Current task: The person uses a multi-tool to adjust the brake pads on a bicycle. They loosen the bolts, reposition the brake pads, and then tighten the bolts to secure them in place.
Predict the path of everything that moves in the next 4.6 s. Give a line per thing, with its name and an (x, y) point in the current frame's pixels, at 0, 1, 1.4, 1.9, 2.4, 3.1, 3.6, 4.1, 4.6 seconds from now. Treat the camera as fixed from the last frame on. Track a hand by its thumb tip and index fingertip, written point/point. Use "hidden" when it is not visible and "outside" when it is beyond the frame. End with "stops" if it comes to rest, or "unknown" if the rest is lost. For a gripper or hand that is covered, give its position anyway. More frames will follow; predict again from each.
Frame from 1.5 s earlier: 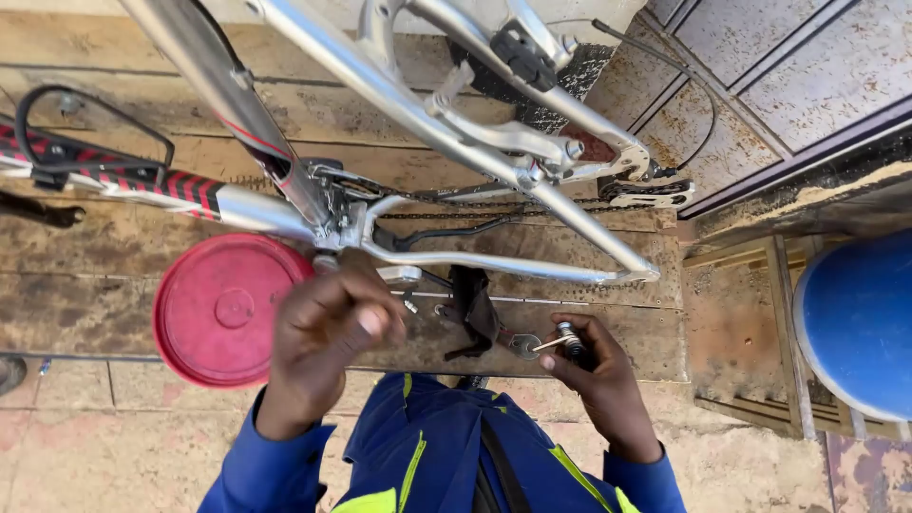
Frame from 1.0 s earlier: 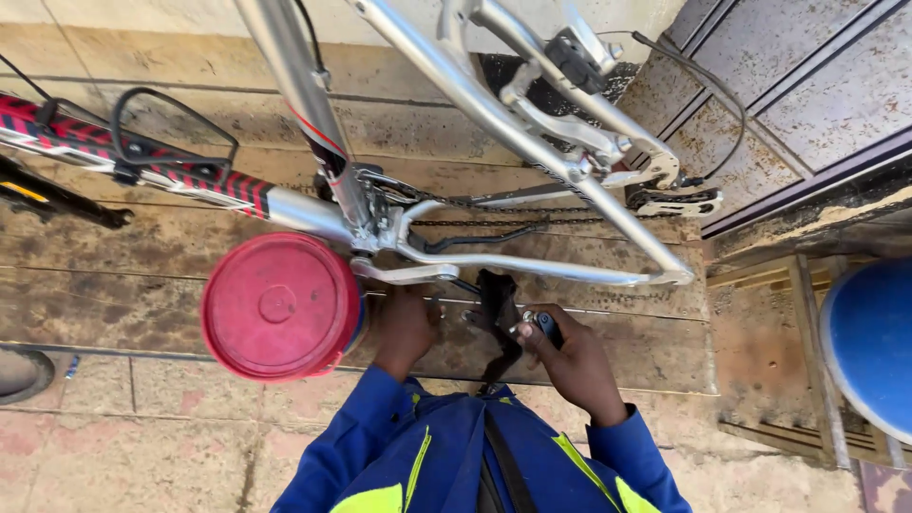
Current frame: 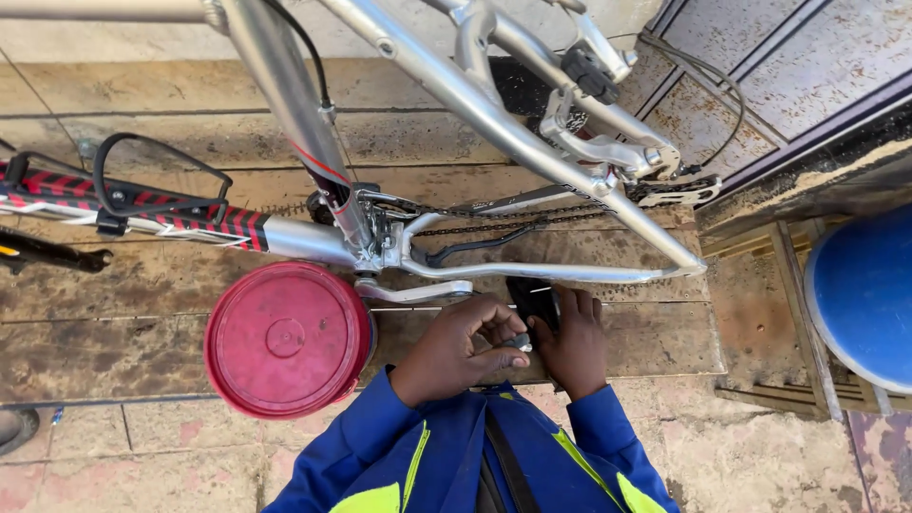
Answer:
dark grey brake pad: (513, 342) (561, 320) (556, 318) (559, 311) (546, 311) (549, 316) (544, 313) (533, 298) (531, 303)
left hand: (525, 353)/(521, 328) (552, 333)/(568, 284) (543, 316)/(535, 296) (555, 331)/(521, 320) (559, 351)/(515, 324) (561, 359)/(566, 281) (558, 358)/(561, 280) (534, 305)/(547, 284) (530, 310)/(552, 293)
right hand: (532, 322)/(557, 289) (584, 322)/(552, 346) (573, 320)/(544, 351) (580, 318)/(547, 359) (570, 316)/(544, 360) (566, 314)/(528, 329) (561, 315)/(525, 330) (552, 311)/(540, 313) (566, 304)/(548, 333)

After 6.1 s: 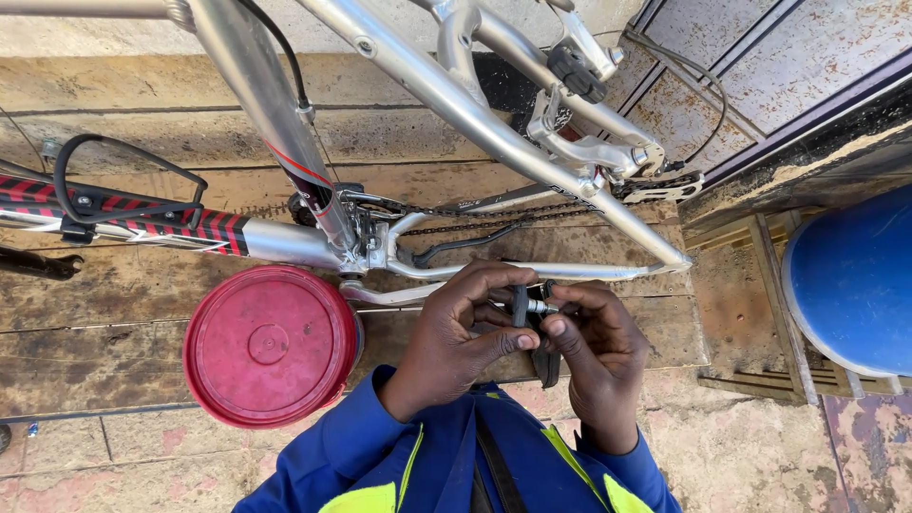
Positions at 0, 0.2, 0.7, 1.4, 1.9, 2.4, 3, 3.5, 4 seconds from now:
dark grey brake pad: (520, 306) (520, 305) (520, 303) (520, 299) (512, 290) (509, 286) (514, 284) (513, 290) (514, 296)
small silver nut: (549, 308) (547, 305) (548, 304) (551, 305) (555, 300) (558, 302) (560, 300) (570, 306) (579, 310)
left hand: (538, 337)/(534, 276) (536, 332)/(533, 275) (536, 336)/(534, 274) (534, 330)/(535, 271) (524, 313)/(529, 269) (513, 304)/(527, 267) (520, 305)/(528, 265) (521, 313)/(524, 269) (526, 321)/(525, 274)
right hand: (552, 319)/(557, 294) (549, 315)/(555, 306) (558, 320)/(548, 303) (539, 311)/(542, 295) (550, 309)/(550, 298) (559, 309)/(548, 300) (567, 302)/(548, 306) (568, 295)/(564, 322) (530, 307)/(533, 295)

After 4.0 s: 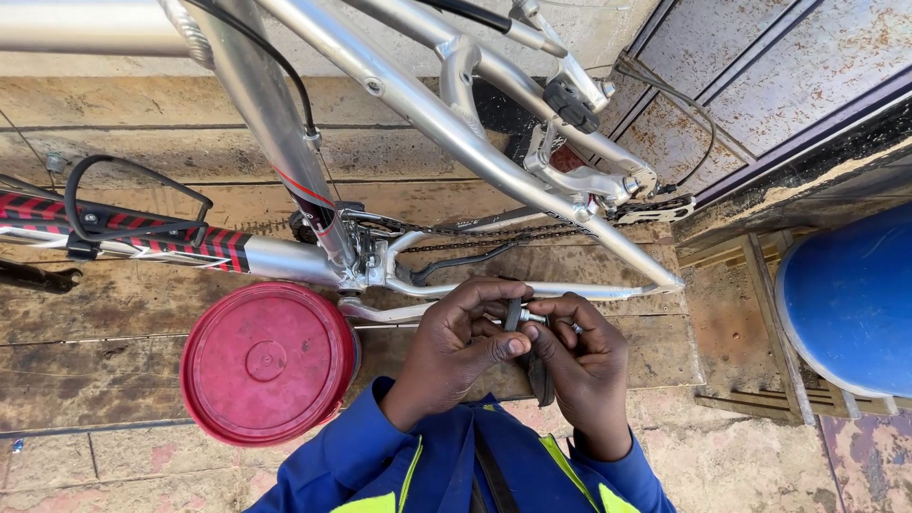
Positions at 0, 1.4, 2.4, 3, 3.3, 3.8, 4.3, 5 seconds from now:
dark grey brake pad: (513, 315) hidden (582, 147) stops
silver brake arm: (564, 180) (564, 180) (580, 195) (566, 174) (580, 177) (583, 175) (584, 174) (576, 174)
small silver nut: (577, 329) (591, 344) hidden hidden (680, 274) hidden hidden hidden
small metal washer: (534, 318) (556, 336) (584, 255) (577, 201) (612, 211) (590, 206) (588, 194) (582, 198)
left hand: (525, 340)/(524, 293) (523, 163)/(544, 127) (535, 166)/(569, 134) (559, 185)/(593, 136) (567, 186)/(591, 138) (564, 181)/(587, 140) stops
right hand: (529, 326)/(532, 314) (559, 336)/(556, 340) (590, 257)/(594, 264) (581, 200)/(583, 221) (623, 219)/(623, 227) (597, 210)/(606, 212) (581, 198)/(590, 211) (582, 208)/(597, 211)

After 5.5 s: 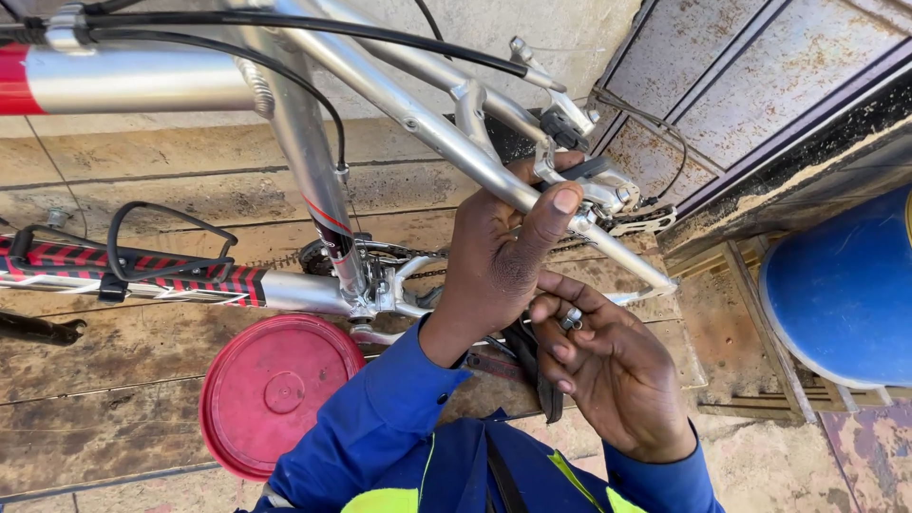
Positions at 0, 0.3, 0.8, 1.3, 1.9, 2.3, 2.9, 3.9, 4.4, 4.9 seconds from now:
small silver nut: (567, 325) (581, 314) (607, 293) (637, 269) (643, 267) (648, 266) hidden (661, 317) (601, 331) (564, 340)
small metal washer: (574, 315) (558, 320) (573, 302) (579, 222) (575, 222) (584, 210) (582, 212) hidden hidden hidden
right hand: (577, 329)/(536, 279) (564, 325)/(526, 298) (569, 309)/(571, 293) (582, 228)/(594, 218) (576, 224)/(589, 212) (587, 211)/(603, 216) (578, 211)/(592, 216) (616, 282)/(615, 280) (588, 365)/(568, 347) (580, 349)/(555, 319)

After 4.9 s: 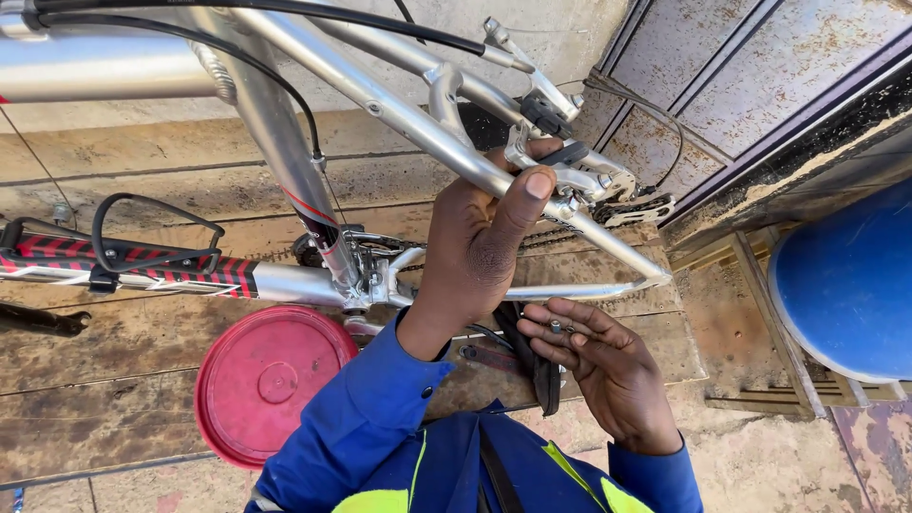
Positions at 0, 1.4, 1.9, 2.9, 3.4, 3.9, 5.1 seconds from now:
small silver nut: (556, 326) hidden hidden hidden hidden hidden (597, 216)
right hand: (571, 335)/(547, 305) (587, 201)/(609, 210) (582, 185)/(586, 202) (572, 189)/(562, 198) (668, 241)/(660, 239) (663, 273)/(665, 270) (596, 216)/(610, 217)

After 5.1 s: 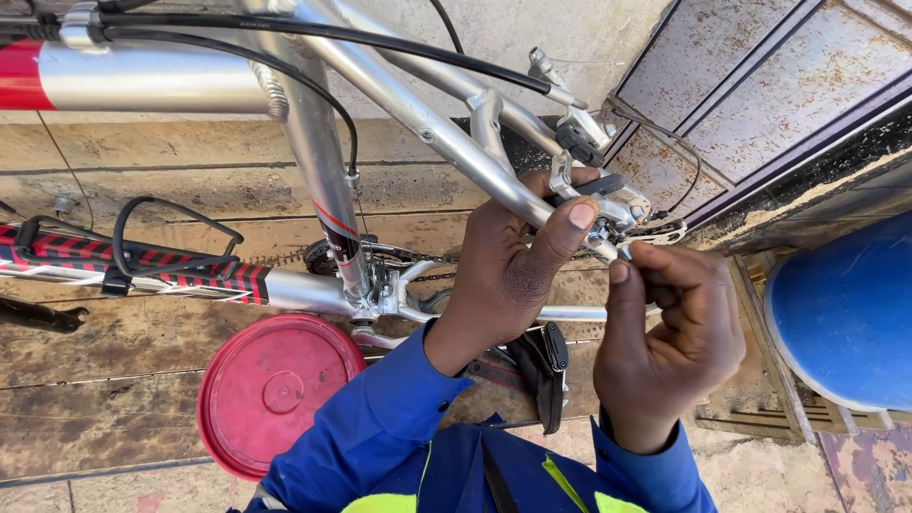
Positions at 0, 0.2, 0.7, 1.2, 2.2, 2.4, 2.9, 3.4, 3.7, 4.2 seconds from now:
silver brake arm: (597, 205) (597, 204) (598, 205) (599, 206) (599, 207) (598, 206) (597, 204) (585, 211) (588, 226) (594, 228)
small silver nut: (624, 252) (602, 237) (598, 229) (599, 226) (596, 227) (594, 222) hidden hidden hidden hidden
left hand: (583, 210)/(597, 183) (578, 205)/(596, 183) (581, 208)/(598, 183) (581, 206)/(595, 181) (580, 203)/(596, 176) (578, 202)/(591, 174) (579, 202)/(594, 177) (533, 214)/(555, 248) (532, 220)/(590, 178) (542, 224)/(588, 183)
right hand: (623, 253)/(637, 254) (607, 242)/(612, 243) (599, 225)/(607, 249) (602, 228)/(606, 249) (590, 235)/(600, 250) (598, 232)/(601, 295) (587, 226)/(599, 265) (597, 226)/(597, 271) (604, 229)/(600, 275) (605, 234)/(607, 270)

